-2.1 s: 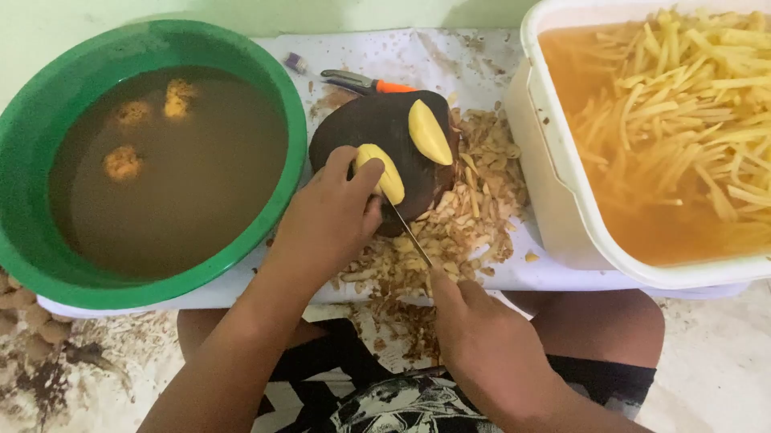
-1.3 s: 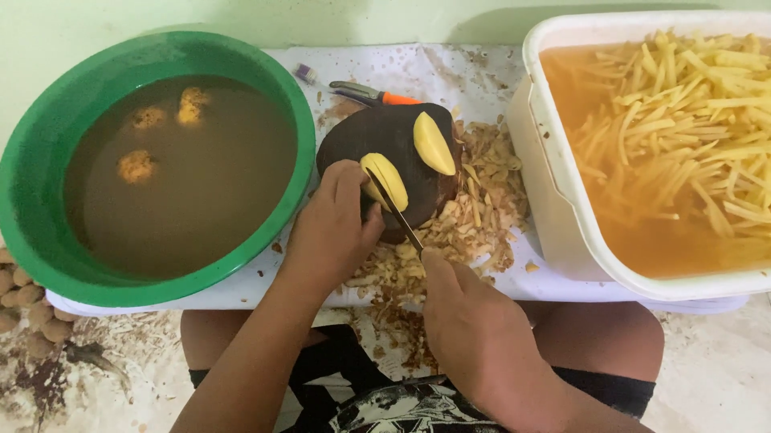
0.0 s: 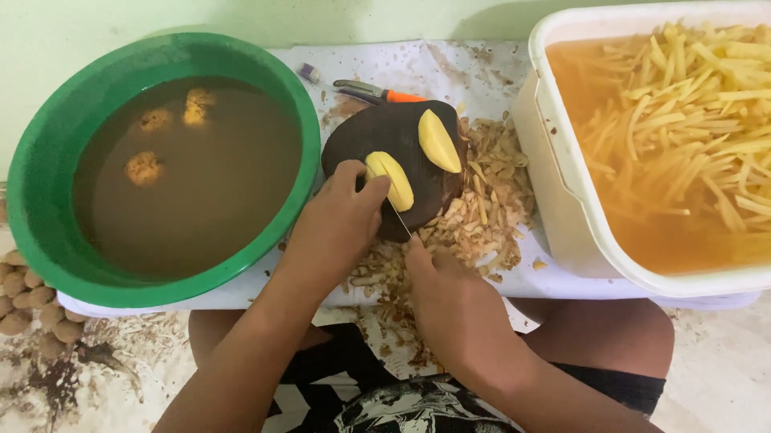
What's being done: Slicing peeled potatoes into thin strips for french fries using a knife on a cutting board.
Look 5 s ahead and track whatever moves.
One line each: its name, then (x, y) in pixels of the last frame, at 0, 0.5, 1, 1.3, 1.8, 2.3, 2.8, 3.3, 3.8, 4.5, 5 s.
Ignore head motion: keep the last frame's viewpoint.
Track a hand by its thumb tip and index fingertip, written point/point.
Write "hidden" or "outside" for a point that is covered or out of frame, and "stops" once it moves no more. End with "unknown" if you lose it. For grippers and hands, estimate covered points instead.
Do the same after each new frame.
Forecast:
black-handled kitchen knife: (407, 231) (433, 270) (413, 244) (412, 240) (407, 236) (399, 229) (401, 229) (409, 246) (413, 249) (410, 242) (407, 240)
left hand: (369, 212)/(380, 187) (371, 203)/(377, 179) (370, 204)/(363, 180) (368, 202)/(363, 186) (369, 200)/(363, 184) (363, 212)/(380, 172) (360, 219)/(389, 179) (363, 214)/(388, 182) (361, 216)/(387, 178) (366, 224)/(373, 163) (381, 237)/(385, 180)
right hand: (423, 287)/(418, 241) (460, 336)/(462, 290) (436, 314)/(433, 262) (435, 313)/(432, 260) (426, 300)/(420, 250) (415, 280)/(410, 240) (415, 285)/(410, 237) (429, 313)/(425, 268) (431, 312)/(428, 279) (430, 301)/(424, 264) (425, 304)/(421, 261)

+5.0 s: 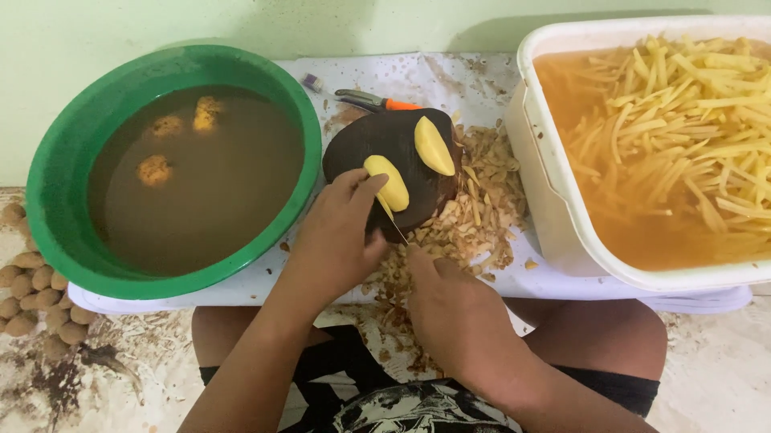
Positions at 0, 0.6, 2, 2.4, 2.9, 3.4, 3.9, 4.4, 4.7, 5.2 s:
black-handled kitchen knife: (402, 237) (402, 236) (435, 227) (432, 228) (436, 227) (421, 226) (414, 222) (415, 219) (417, 218) (424, 216)
left hand: (378, 234)/(381, 180) (382, 200)/(379, 153) (384, 214)/(374, 166) (399, 220)/(373, 157) (380, 208)/(369, 152) (362, 245)/(350, 197) (354, 260)/(344, 218) (355, 264)/(346, 222) (355, 265)/(347, 225) (355, 267)/(349, 227)
right hand: (419, 298)/(415, 257) (422, 298)/(418, 250) (457, 286)/(457, 244) (453, 287)/(454, 242) (462, 288)/(459, 242) (457, 283)/(451, 241) (449, 290)/(439, 241) (446, 288)/(441, 236) (453, 286)/(444, 236) (453, 278)/(446, 231)

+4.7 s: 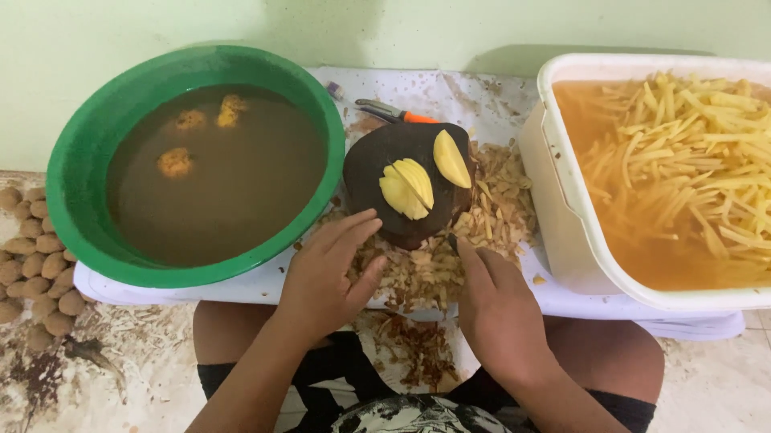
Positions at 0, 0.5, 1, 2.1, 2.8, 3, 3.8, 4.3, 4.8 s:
black-handled kitchen knife: (438, 223) (445, 221) (443, 222) (421, 235) (435, 224) (435, 224) (422, 226) (435, 222) (518, 216)
left hand: (380, 263)/(375, 223) (380, 264)/(377, 225) (378, 265)/(375, 226) (378, 263)/(379, 234) (375, 262)/(376, 234) (374, 263)/(375, 234) (373, 263)/(374, 237) (373, 262)/(375, 238) (382, 245)/(392, 221)
right hand: (469, 290)/(465, 241) (470, 282)/(467, 236) (466, 286)/(467, 237) (448, 294)/(442, 246) (456, 287)/(457, 237) (456, 286)/(459, 237) (453, 288)/(446, 244) (460, 287)/(460, 242) (529, 281)/(543, 244)

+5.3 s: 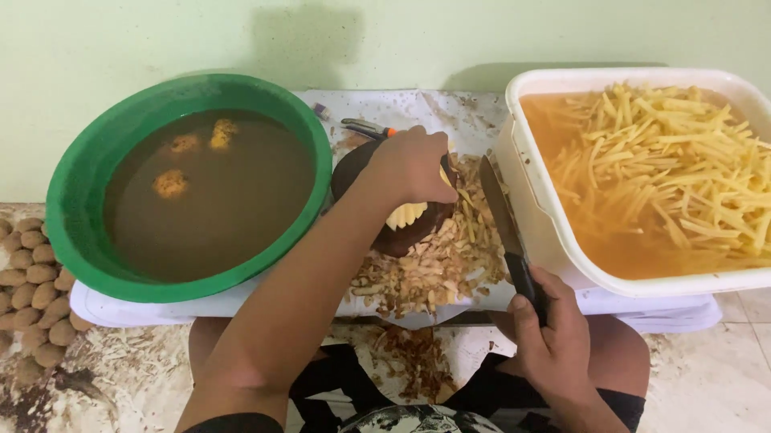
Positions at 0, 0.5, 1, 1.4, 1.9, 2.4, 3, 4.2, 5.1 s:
black-handled kitchen knife: (510, 238) (514, 243) (494, 240) (489, 241) (493, 245) (491, 245) (491, 244) (469, 236) (420, 250)
peeled potato half: (405, 213) (405, 213) (400, 199) (399, 205) (394, 211) (395, 194) (417, 180) (409, 169) (409, 169)
peeled potato half: (443, 173) (442, 150) (432, 144) stops
small potato slice: hidden hidden hidden hidden hidden hidden hidden (396, 205) (382, 214)
left hand: (445, 196)/(436, 160) (446, 167)/(430, 144) (374, 193)/(391, 174) (370, 204)/(421, 181) (368, 203)/(398, 202) (370, 205)/(389, 184) (396, 185)/(422, 169) (393, 213)/(387, 201) (379, 227)/(377, 220)
right hand: (519, 306)/(534, 270) (522, 310)/(536, 276) (519, 303)/(519, 270) (516, 303)/(514, 271) (519, 306)/(517, 274) (517, 306)/(517, 273) (517, 305)/(516, 271) (484, 300)/(497, 250) (450, 306)/(445, 261)

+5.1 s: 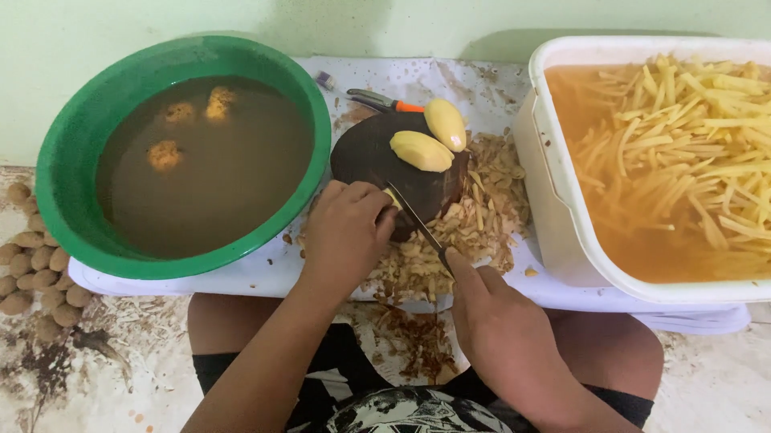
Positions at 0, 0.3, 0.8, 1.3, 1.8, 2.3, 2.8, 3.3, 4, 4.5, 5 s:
black-handled kitchen knife: (431, 239) (432, 240) (413, 214) (414, 223) (409, 212) (430, 222) (482, 217) (560, 211) (540, 214) (489, 219) (418, 227)
thin potato slice: hidden hidden hidden hidden hidden hidden hidden hidden hidden (403, 181) (387, 193)
left hand: (388, 212)/(387, 204) (386, 211)/(386, 203) (391, 213)/(385, 210) (388, 211)/(382, 209) (387, 211)/(381, 207) (387, 206)/(381, 202) (385, 202)/(386, 188) (401, 188)/(407, 168) (416, 158)/(419, 153) (392, 190)/(388, 163) (387, 208)/(380, 204)
right hand: (460, 300)/(457, 252) (464, 304)/(456, 249) (446, 274)/(430, 219) (445, 286)/(433, 234) (432, 262)/(426, 209) (459, 258)/(453, 235) (489, 269)/(488, 229) (544, 260)/(520, 225) (520, 266)/(503, 230) (479, 280)/(489, 235) (437, 287)/(436, 234)

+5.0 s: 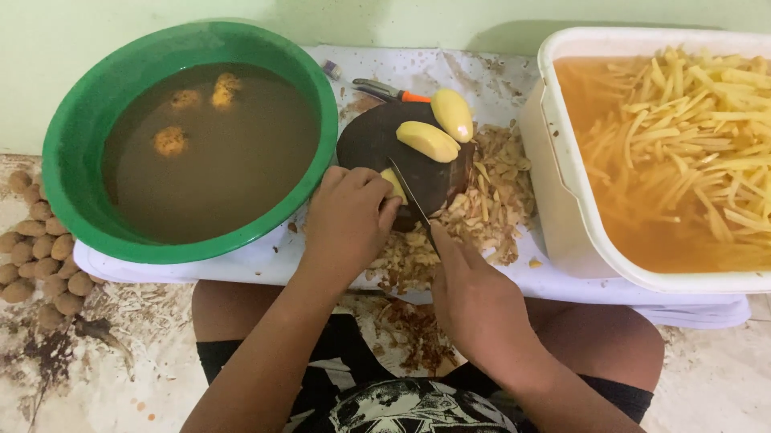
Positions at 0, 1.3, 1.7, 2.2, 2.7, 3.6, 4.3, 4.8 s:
black-handled kitchen knife: (423, 218) (416, 209) (413, 212) (419, 221) (412, 218) (410, 220) (415, 213) (441, 220)
left hand: (392, 199)/(386, 194) (388, 203)/(386, 191) (388, 203)/(388, 185) (385, 198)/(382, 189) (382, 200)/(384, 185) (376, 202)/(377, 188) (388, 204)/(382, 200) (387, 208)/(385, 200)
right hand: (441, 277)/(441, 224) (434, 277)/(434, 221) (434, 280)/(432, 223) (437, 290)/(438, 231) (434, 285)/(432, 230) (433, 280)/(432, 232) (450, 267)/(426, 220) (470, 258)/(462, 233)

